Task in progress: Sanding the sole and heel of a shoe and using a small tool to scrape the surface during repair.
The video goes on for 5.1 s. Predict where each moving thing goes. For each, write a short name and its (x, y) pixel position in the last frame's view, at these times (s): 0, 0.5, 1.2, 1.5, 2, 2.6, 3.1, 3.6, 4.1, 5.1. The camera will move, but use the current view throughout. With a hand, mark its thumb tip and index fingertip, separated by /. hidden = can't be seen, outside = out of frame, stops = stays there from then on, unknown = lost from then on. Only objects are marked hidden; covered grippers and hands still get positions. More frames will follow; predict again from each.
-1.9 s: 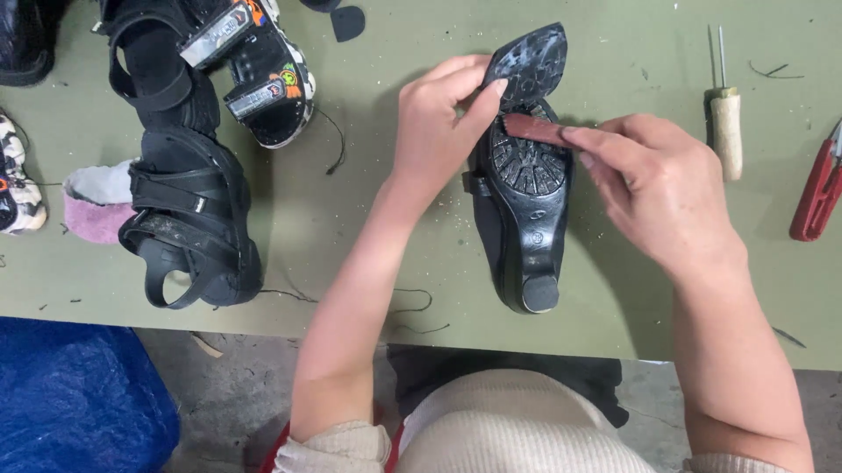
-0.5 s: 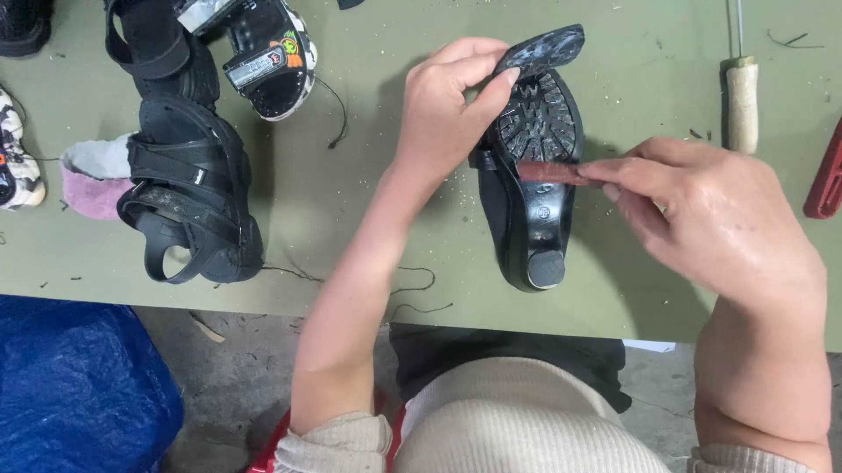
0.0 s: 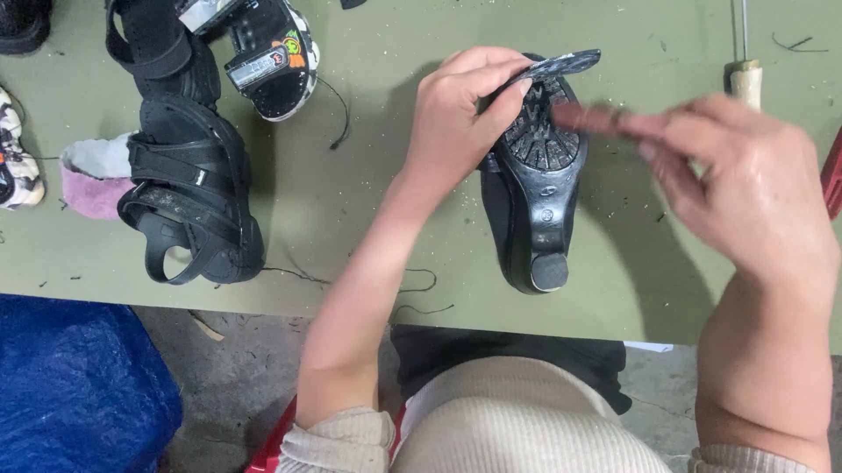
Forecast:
reddish sandpaper roll: (616, 124) (588, 139) (597, 154) (607, 130) (609, 70) (624, 163) (679, 175) (553, 111) (576, 48) (597, 118)
left hand: (523, 80)/(534, 72) (523, 89)/(542, 75) (519, 90)/(535, 77) (494, 55)/(464, 95) (502, 25)/(514, 31) (521, 93)/(536, 74) (531, 187)/(533, 149) (543, 206)/(538, 167) (529, 199)/(539, 169) (503, 200)/(536, 168)
right hand: (645, 147)/(623, 129) (619, 164)/(604, 141) (630, 181)/(615, 155) (637, 158)/(620, 132) (646, 84)/(607, 75) (653, 186)/(640, 172) (710, 199)/(697, 174) (587, 112)/(569, 104) (604, 55)/(579, 51) (632, 129)/(614, 113)

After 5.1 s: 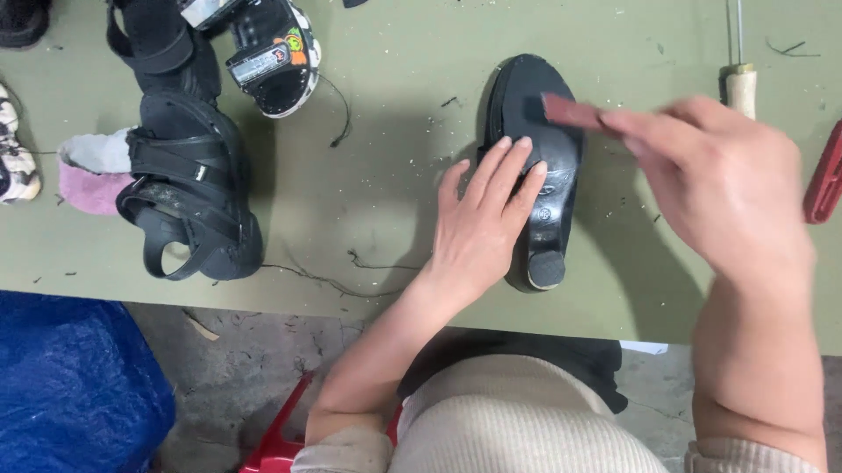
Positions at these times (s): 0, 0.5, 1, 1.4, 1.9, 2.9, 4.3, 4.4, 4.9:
reddish sandpaper roll: (595, 118) (578, 157) (573, 148) (588, 112) (576, 126) (528, 103) (599, 85) (592, 77) (576, 110)
left hand: (502, 199)/(535, 167) (485, 191)/(512, 165) (483, 198)/(514, 162) (479, 201)/(513, 164) (481, 199)/(512, 165) (478, 202)/(510, 165) (532, 167)/(536, 138) stops
right hand: (629, 130)/(612, 114) (612, 153)/(591, 138) (616, 149)/(588, 139) (645, 136)/(603, 112) (641, 151)/(590, 126) (569, 125)/(527, 93) (633, 117)/(606, 75) (625, 104)/(594, 66) (623, 126)/(596, 112)

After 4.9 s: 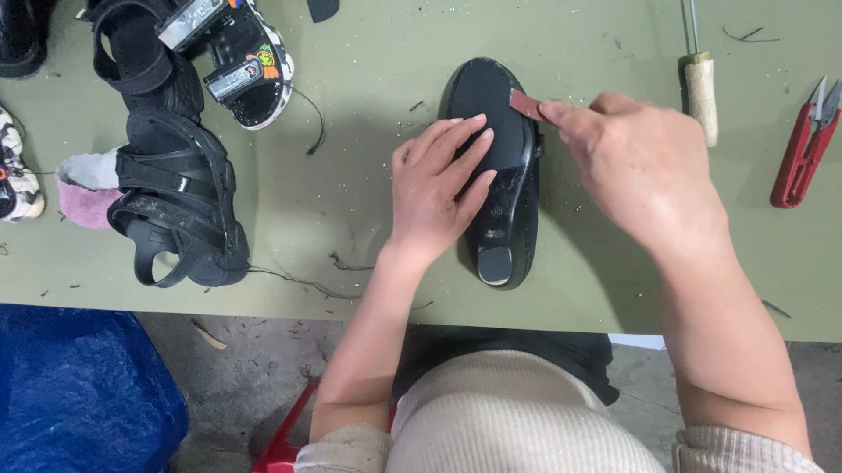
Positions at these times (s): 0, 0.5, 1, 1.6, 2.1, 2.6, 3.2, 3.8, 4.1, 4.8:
black heeled shoe: (501, 171) (501, 171) (496, 172) (476, 170) (475, 171) (483, 164) (490, 166) (495, 167) (497, 168) (507, 171)
reddish sandpaper roll: (531, 108) (531, 207) (539, 185) (503, 155) (453, 161) (462, 63) (521, 71) (552, 186) (569, 210) (564, 170)
left hand: (490, 166)/(491, 138) (490, 167)/(495, 139) (466, 170)/(493, 138) (431, 212)/(452, 182) (458, 225)/(488, 181) (458, 216)/(489, 175) (451, 216)/(489, 173) (456, 214)/(491, 174) (457, 210)/(493, 174) (488, 176)/(495, 146)
right hand: (576, 121)/(551, 108) (594, 222)/(549, 203) (601, 214)/(552, 188) (526, 157)/(524, 147) (473, 156)/(490, 171) (477, 52)/(511, 45) (542, 59)/(537, 60) (570, 202)/(567, 189) (585, 231)/(582, 211) (587, 196)/(573, 166)

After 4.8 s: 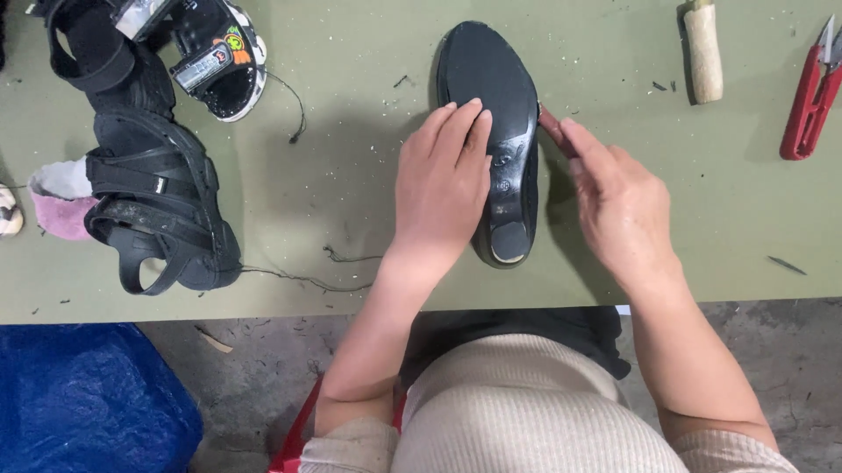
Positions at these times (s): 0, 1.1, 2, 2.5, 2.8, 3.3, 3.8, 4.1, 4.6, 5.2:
reddish sandpaper roll: (560, 137) (536, 72) (529, 170) (534, 185) (553, 205) (581, 223) (548, 152) (528, 174) (517, 200) (539, 157)
left hand: (480, 149)/(486, 116) (468, 174)/(477, 120) (453, 184)/(475, 116) (454, 182)/(474, 119) (449, 180)/(474, 118) (455, 187)/(474, 122) (456, 186)/(475, 121) (451, 182)/(474, 121) (451, 182)/(474, 121) (470, 183)/(483, 118)
right hand: (587, 162)/(570, 131) (572, 95)/(540, 66) (576, 209)/(542, 174) (594, 213)/(546, 183) (589, 230)/(554, 201) (597, 231)/(570, 200) (566, 174)/(546, 140) (559, 209)/(535, 177) (580, 251)/(526, 208) (601, 182)/(559, 158)

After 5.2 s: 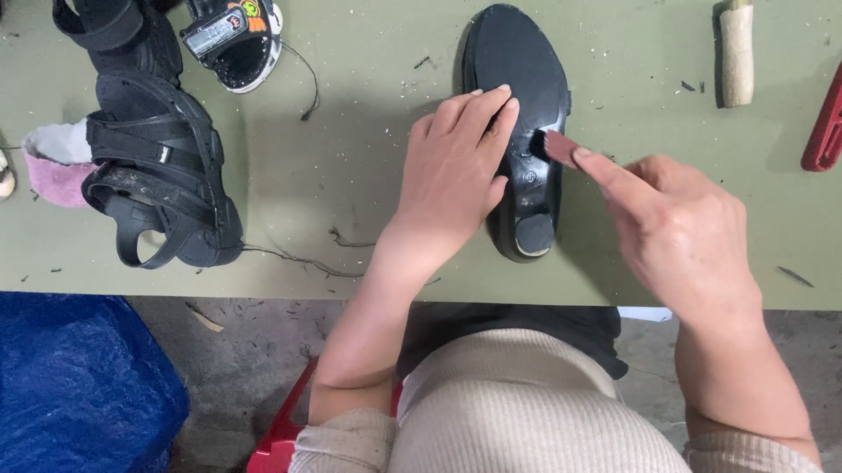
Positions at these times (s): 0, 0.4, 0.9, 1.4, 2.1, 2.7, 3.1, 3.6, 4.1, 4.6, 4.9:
black heeled shoe: (522, 131) (520, 130) (520, 130) (504, 122) (504, 122) (504, 124) (502, 128) (501, 128) (507, 126) stops
reddish sandpaper roll: (566, 151) (533, 193) (529, 179) (527, 207) (426, 147) (465, 140) (488, 200) (471, 163) (488, 284) (493, 193) (498, 249)
left hand: (490, 174)/(511, 106) (489, 173)/(510, 105) (481, 169)/(508, 101) (540, 246)/(549, 185) (427, 179)/(418, 131) (459, 192)/(456, 146) (470, 242)/(484, 202) (459, 208)/(465, 170) (474, 293)/(475, 289) (485, 236)/(487, 200) (481, 285)/(493, 254)
right hand: (628, 181)/(587, 154) (613, 206)/(548, 185) (604, 203)/(562, 177) (570, 223)/(571, 116) (558, 150)/(567, 93) (538, 147)/(550, 95) stops

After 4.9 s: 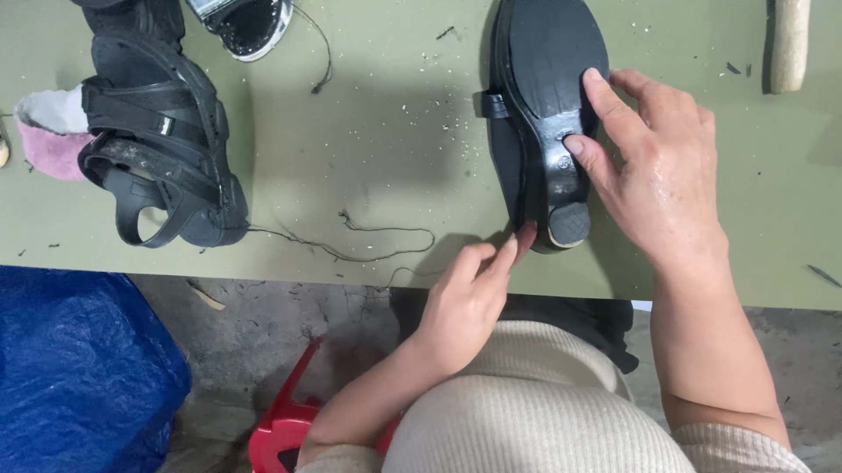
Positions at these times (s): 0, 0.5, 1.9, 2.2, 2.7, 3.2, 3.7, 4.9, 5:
black heeled shoe: (546, 116) (547, 118) (573, 116) (573, 115) (569, 116) (569, 113) (568, 113) (549, 106) (549, 105)
reddish sandpaper roll: (521, 242) (524, 213) (683, 230) (675, 226) (648, 235) (689, 156) (696, 157) stops
wooden-handled awl: (791, 28) (791, 28) (791, 28) (791, 28) (791, 28) (791, 28) (791, 28) (661, 260) (641, 250)
left hand: (496, 276)/(511, 245) (498, 251)/(511, 214) (573, 251)/(560, 206) (576, 241)/(575, 206) (565, 247)/(574, 201) (569, 244)/(577, 209) (565, 248)/(566, 198) stops
right hand: (570, 135)/(593, 78) (571, 137)/(592, 79) (665, 260)/(688, 209) (659, 250)/(668, 208) (649, 251)/(645, 218) (696, 177)/(708, 148) (786, 43)/outside (654, 265)/(672, 241) (625, 270)/(631, 241)

